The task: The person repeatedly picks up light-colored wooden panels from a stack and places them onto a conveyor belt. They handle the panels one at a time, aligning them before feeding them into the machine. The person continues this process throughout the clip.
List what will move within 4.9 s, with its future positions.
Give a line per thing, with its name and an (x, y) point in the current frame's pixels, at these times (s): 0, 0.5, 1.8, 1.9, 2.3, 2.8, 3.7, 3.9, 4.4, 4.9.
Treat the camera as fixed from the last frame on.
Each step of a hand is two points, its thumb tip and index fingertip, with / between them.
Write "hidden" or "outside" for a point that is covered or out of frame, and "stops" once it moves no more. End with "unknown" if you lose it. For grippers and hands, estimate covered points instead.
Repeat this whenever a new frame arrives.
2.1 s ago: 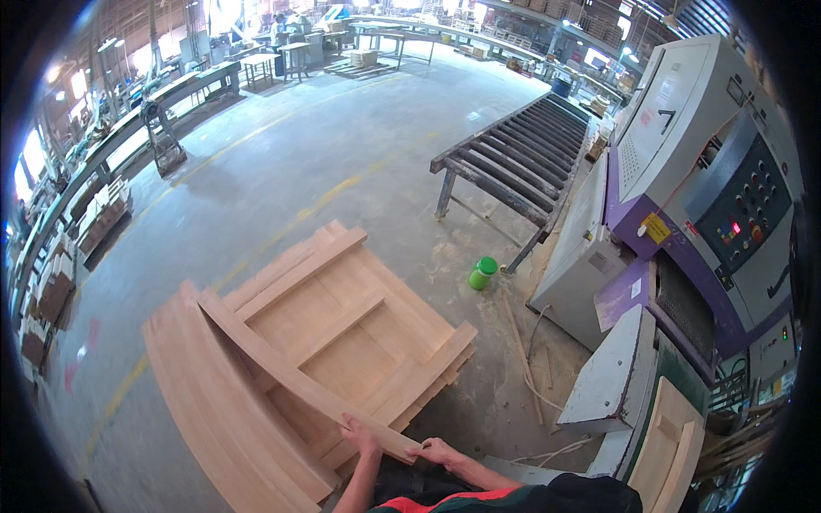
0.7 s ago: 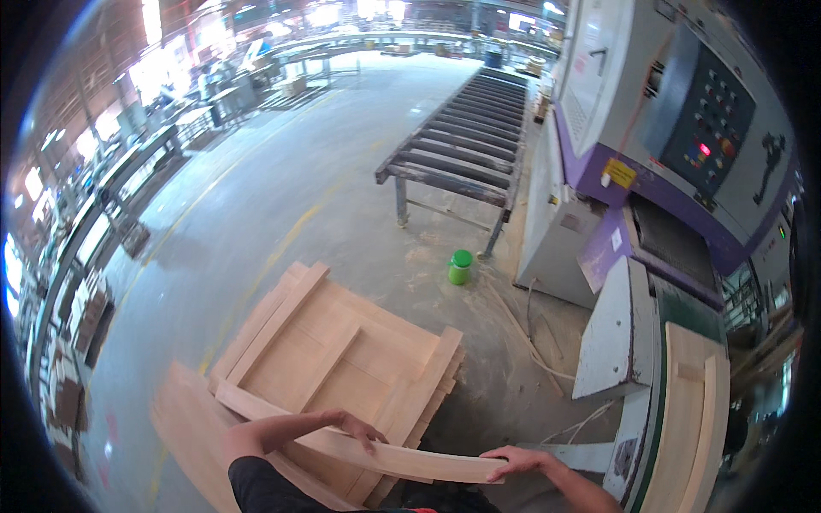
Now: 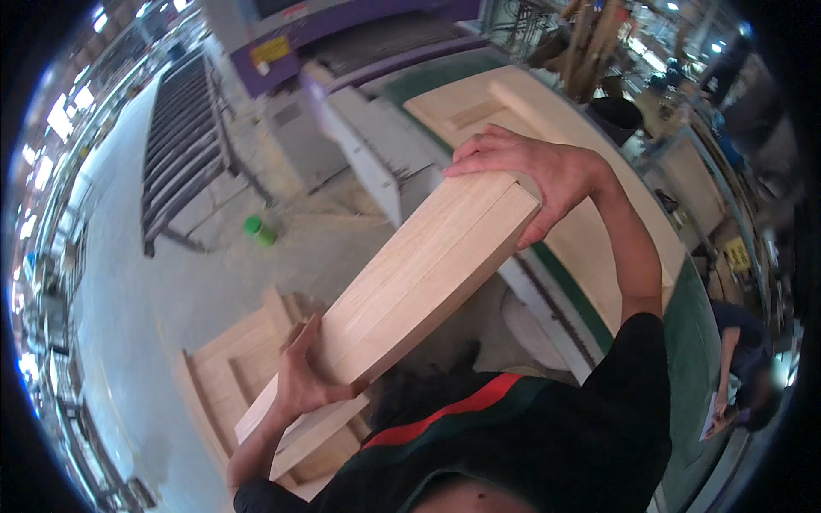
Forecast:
pair of light wooden planks: (359, 333) (414, 206) (575, 197) (571, 190) (541, 181) (545, 220) (530, 193) (531, 176) (535, 181) (541, 182)
set of side-by-side wooden planks: (613, 167) (613, 167) (613, 167) (613, 167) (613, 167) (613, 167) (570, 150) (562, 146) (565, 155) (571, 155)
left hand: (361, 385)/(319, 318) (422, 288)/(421, 234) (545, 190)/(540, 196) (544, 185)/(537, 181) (442, 83)/(443, 81) (429, 78)/(434, 83) (474, 67)/(488, 87) (476, 64)/(489, 84) (485, 67)/(494, 86) (497, 57)/(510, 77)
right hand: (525, 245)/(452, 173) (619, 265)/(642, 167) (629, 264)/(645, 220) (627, 256)/(641, 214) (620, 259)/(647, 237) (628, 287)/(648, 303) (652, 186)/(656, 197) (642, 194)/(643, 210) (647, 196)/(648, 212) (663, 207)/(664, 214)

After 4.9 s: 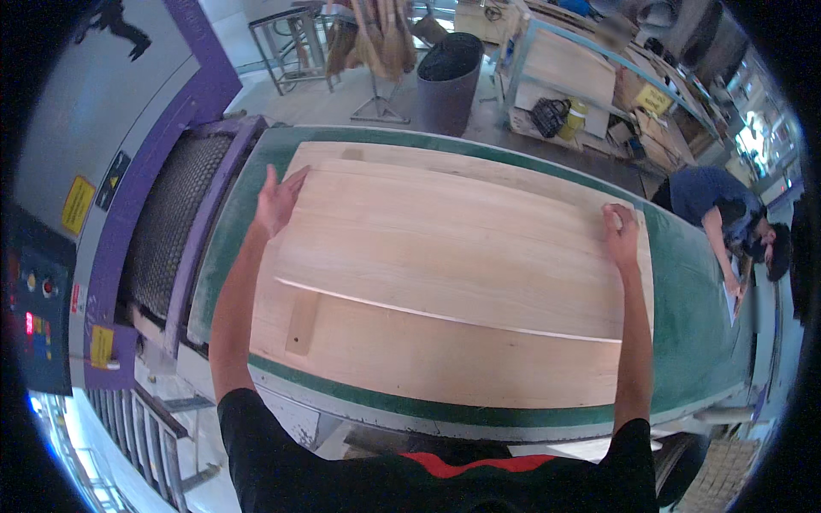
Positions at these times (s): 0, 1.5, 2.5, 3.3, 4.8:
pair of light wooden planks: (443, 291) (460, 295) stops
pair of light wooden planks: hidden hidden outside (417, 478) (329, 327)
left hand: (274, 164)/(311, 167) (564, 368)/(561, 327) outside outside (313, 512)/(299, 434)
right hand: (607, 208)/(609, 209) (657, 378)/(636, 367) outside outside (576, 435)/(585, 389)

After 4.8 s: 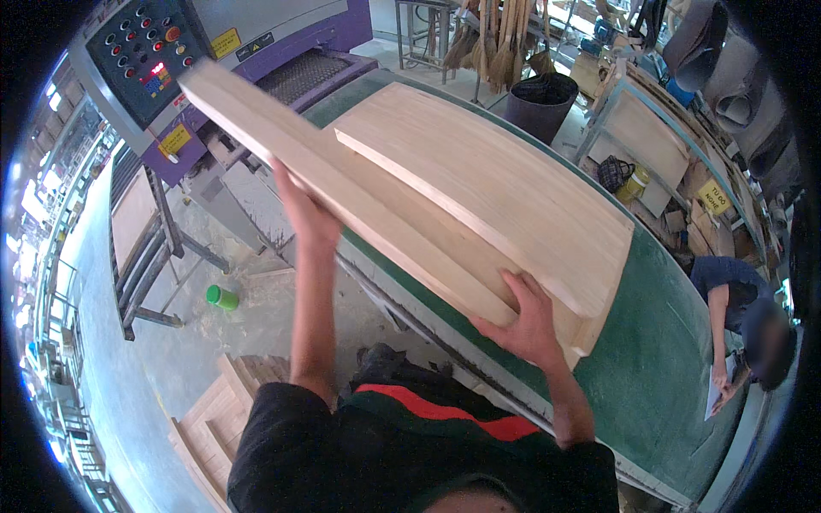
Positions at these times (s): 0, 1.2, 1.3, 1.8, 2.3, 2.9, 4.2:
pair of light wooden planks: (353, 205) (450, 310) (443, 313) (441, 288) (447, 286) (447, 286) (408, 275)
large plywood carrier board: (436, 228) (436, 228) (436, 228) (436, 228) (436, 228) (436, 228) (411, 261)
left hand: (273, 159)/(303, 145) (341, 170)/(339, 134) (340, 175)/(340, 141) (323, 117)/(350, 124) (386, 78)/(403, 87) (481, 116)/(485, 104) (336, 251)/(351, 256)
right hand: (478, 320)/(503, 274) (534, 317)/(550, 312) (535, 331)/(550, 327) (543, 346)/(554, 356) (558, 365)/(568, 369) (628, 342)/(628, 341) (612, 279)/(615, 260)

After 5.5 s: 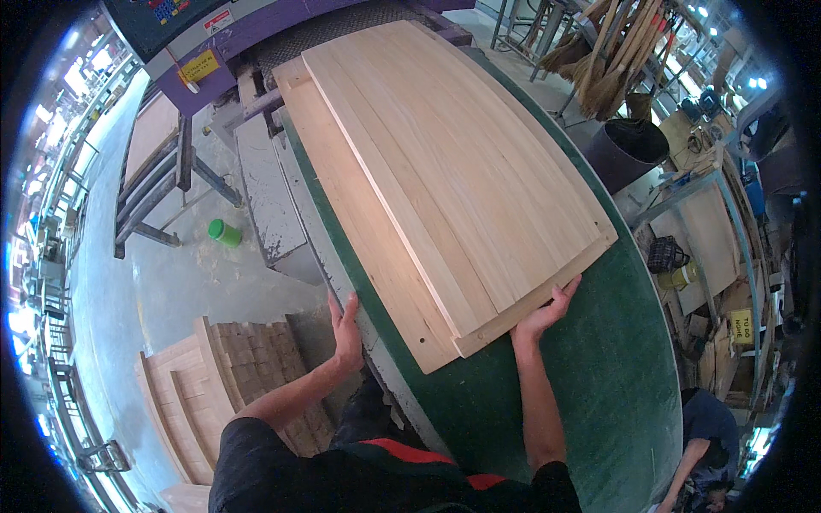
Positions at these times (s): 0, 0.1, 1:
pair of light wooden planks: (434, 173) (432, 168) (411, 131)
pair of light wooden planks: (395, 187) (394, 182) (378, 146)
set of side-by-side wooden planks: (500, 147) (499, 143) (473, 104)
large plywood carrier board: (362, 205) (360, 201) (348, 168)
right hand: (557, 287)/(574, 267) (553, 281)/(572, 264) (530, 228)/(556, 227)

